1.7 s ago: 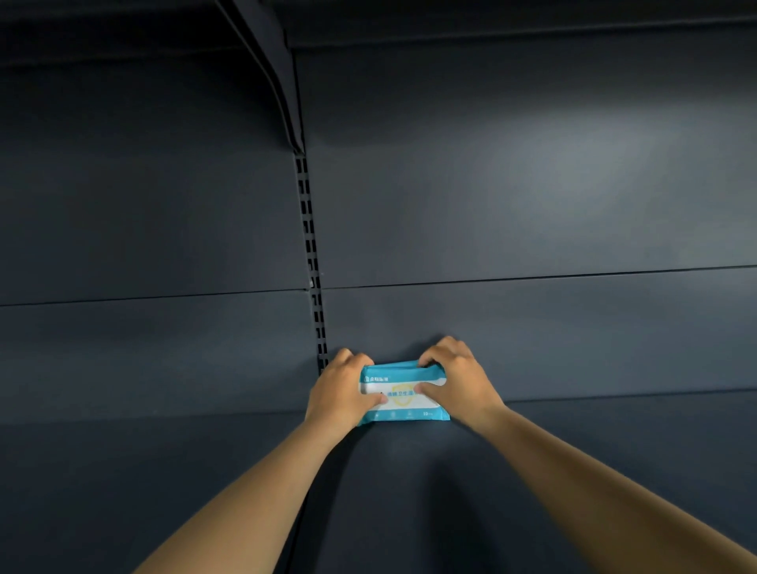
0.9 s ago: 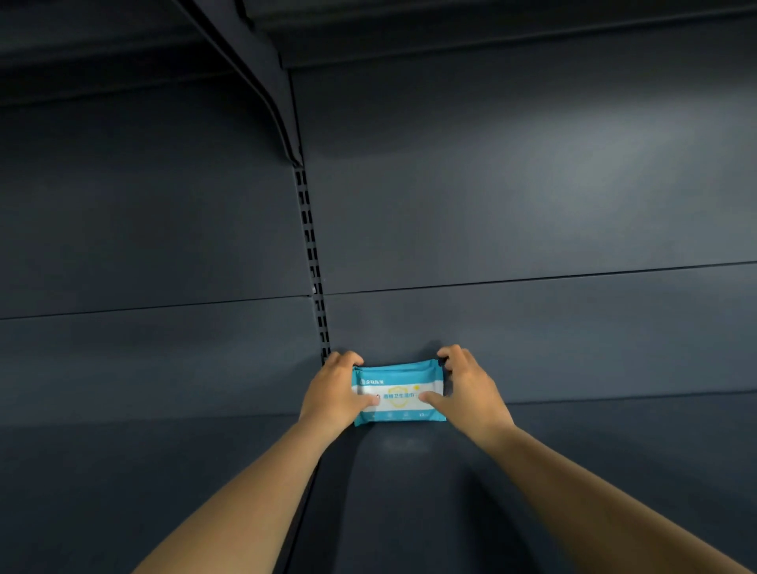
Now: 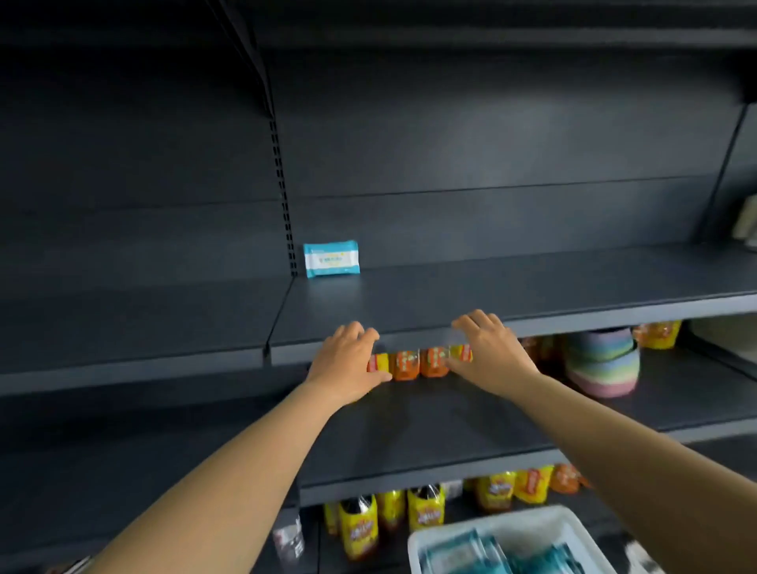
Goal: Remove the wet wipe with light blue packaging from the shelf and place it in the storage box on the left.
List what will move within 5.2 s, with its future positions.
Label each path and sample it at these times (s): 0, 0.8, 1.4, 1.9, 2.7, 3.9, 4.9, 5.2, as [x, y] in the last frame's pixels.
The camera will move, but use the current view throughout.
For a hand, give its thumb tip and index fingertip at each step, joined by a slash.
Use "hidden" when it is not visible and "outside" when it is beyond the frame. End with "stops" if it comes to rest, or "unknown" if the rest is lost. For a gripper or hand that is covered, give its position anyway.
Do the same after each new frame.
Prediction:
light blue wet wipe pack: hidden outside outside outside outside [389, 416] [329, 266] [329, 266]
light blue wet wipe pack: hidden outside outside outside outside [472, 408] [376, 266] [373, 263]
left hand: [391, 363]/[375, 328] outside/[481, 559] outside outside outside [356, 408]/[352, 400] [308, 261]/[316, 264] [308, 259]/[314, 260]
right hand: [435, 351]/[446, 314] outside/[565, 557] outside outside outside/[566, 573] [486, 409]/[486, 400] [386, 267]/[387, 264] [382, 264]/[383, 260]

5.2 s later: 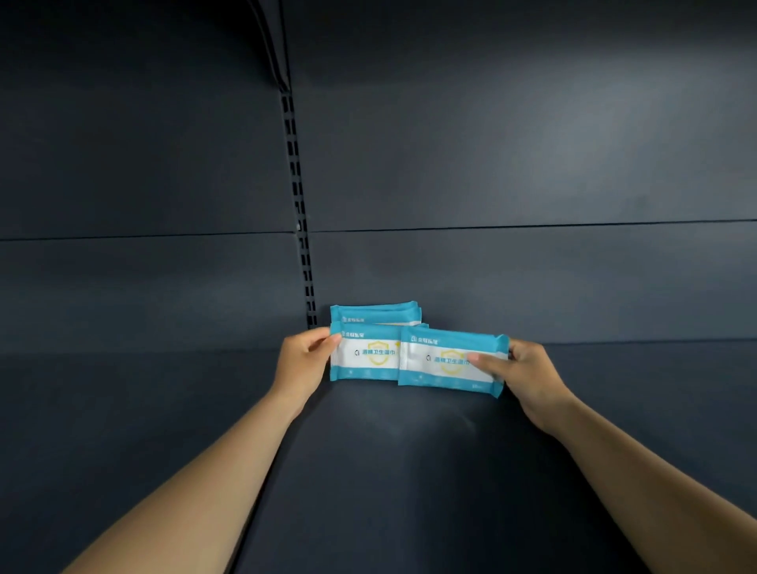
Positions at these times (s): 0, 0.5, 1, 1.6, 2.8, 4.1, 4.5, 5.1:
light blue wet wipe pack: [370, 353] [369, 345] [370, 339] [375, 317] hidden hidden hidden hidden
light blue wet wipe pack: [453, 361] [453, 358] [453, 357] [378, 347] [374, 331] stops
left hand: [335, 335]/[345, 336] [340, 338]/[342, 334] [352, 339]/[342, 330] [356, 359]/[327, 313] [389, 436]/[357, 360] outside outside outside
right hand: [467, 357]/[470, 351] [469, 355]/[467, 346] [468, 359]/[466, 345] [402, 353]/[407, 330] [500, 433]/[519, 358] outside outside outside

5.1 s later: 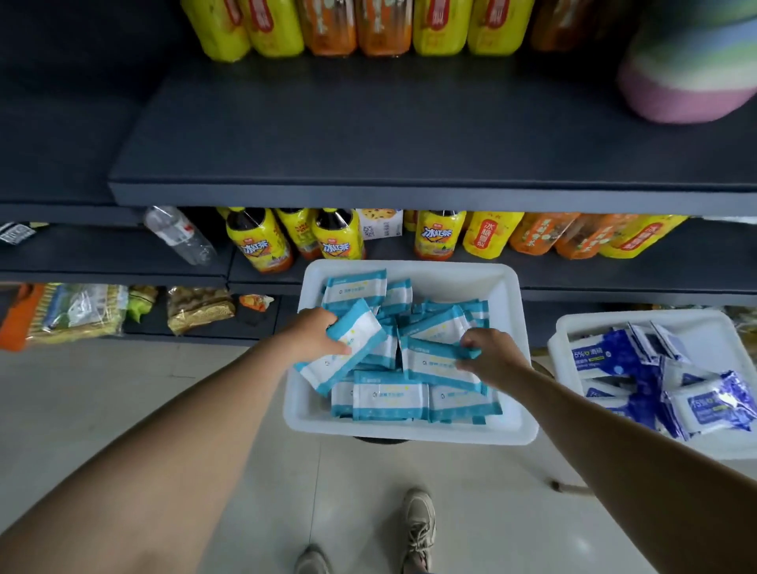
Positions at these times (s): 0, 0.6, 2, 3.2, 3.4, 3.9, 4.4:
light blue wet wipe pack: [343, 346] [119, 101] outside outside outside outside hidden
light blue wet wipe pack: [442, 365] [322, 87] outside outside outside outside outside
left hand: [352, 354]/[333, 343] [107, 119]/[124, 88] outside outside outside outside outside
right hand: [456, 363]/[456, 353] [371, 88]/[391, 53] outside outside outside outside outside

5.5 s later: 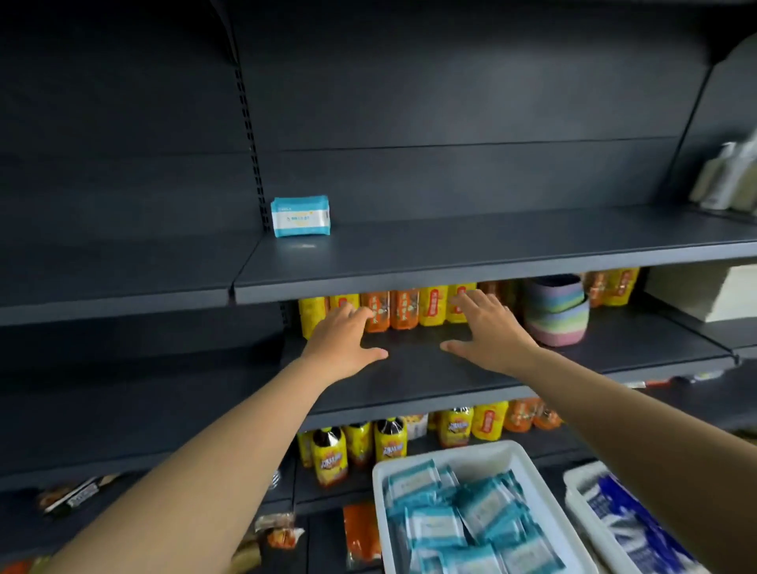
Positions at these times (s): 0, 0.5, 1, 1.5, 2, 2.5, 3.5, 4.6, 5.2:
light blue wet wipe pack: [434, 527] [434, 527] [434, 527] [440, 536] [441, 532] [425, 496] [265, 268] [301, 221] [301, 221]
light blue wet wipe pack: [487, 507] [487, 507] [487, 507] [487, 518] [495, 519] [485, 469] [361, 253] [351, 220] [351, 222]
left hand: [389, 345]/[371, 309] [454, 485]/[434, 453] [445, 533]/[426, 504] [437, 550]/[415, 523] [436, 536]/[425, 530] [421, 496]/[412, 492] [257, 265]/[249, 256] [293, 218]/[291, 214] [290, 222]/[276, 207]
right hand: [438, 340]/[446, 293] [504, 460]/[504, 422] [506, 510]/[494, 478] [493, 515]/[485, 486] [502, 517]/[500, 505] [489, 466]/[492, 460] [376, 245]/[378, 238] [363, 218]/[362, 215] [362, 218]/[362, 215]

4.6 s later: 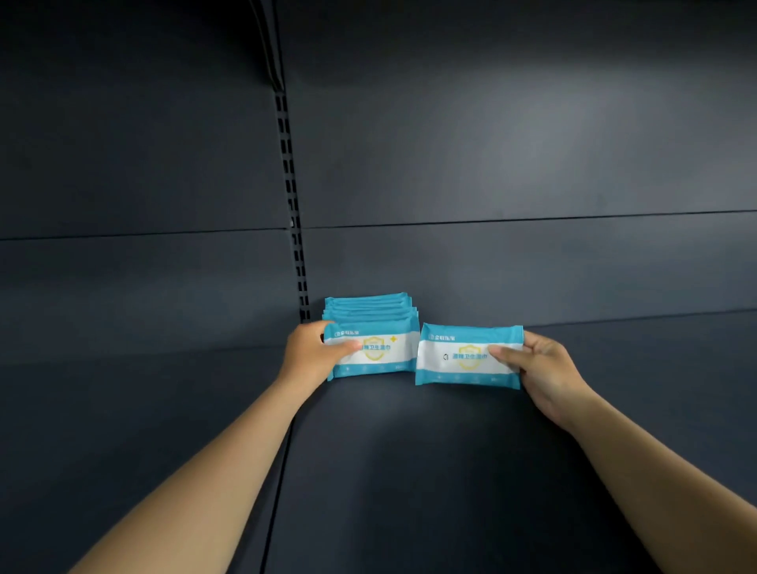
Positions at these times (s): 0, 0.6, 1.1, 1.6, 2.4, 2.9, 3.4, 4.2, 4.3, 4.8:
light blue wet wipe pack: [373, 347] [372, 348] [344, 343] [374, 320] hidden hidden hidden hidden hidden hidden
light blue wet wipe pack: [468, 355] [467, 356] [401, 350] [377, 351] [374, 349] [371, 332] stops
left hand: [358, 342]/[355, 333] [354, 351]/[329, 322] [359, 365]/[328, 313] [366, 371]/[327, 311] [368, 370]/[316, 308] [498, 468]/[441, 374] outside outside outside outside
right hand: [489, 350]/[483, 341] [486, 350]/[481, 339] [419, 344]/[416, 334] [389, 364]/[431, 304] [397, 361]/[435, 311] [593, 484]/[590, 377] outside outside outside outside

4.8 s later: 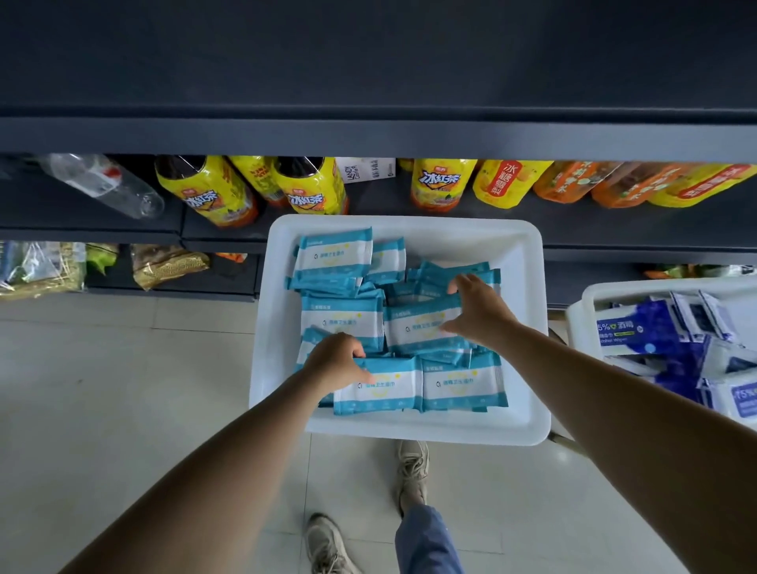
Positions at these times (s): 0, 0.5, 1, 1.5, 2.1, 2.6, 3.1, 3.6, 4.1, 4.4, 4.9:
light blue wet wipe pack: [375, 385] [375, 385] [368, 377] [206, 282] hidden hidden hidden hidden hidden hidden hidden
light blue wet wipe pack: [423, 323] [421, 329] [423, 320] [314, 190] hidden hidden hidden hidden hidden hidden hidden
left hand: [372, 377]/[360, 357] [370, 383]/[363, 366] [365, 378]/[359, 357] [204, 280]/[186, 259] unknown
right hand: [440, 327]/[449, 288] [431, 324]/[439, 301] [436, 315]/[440, 303] [386, 178]/[379, 163] unknown

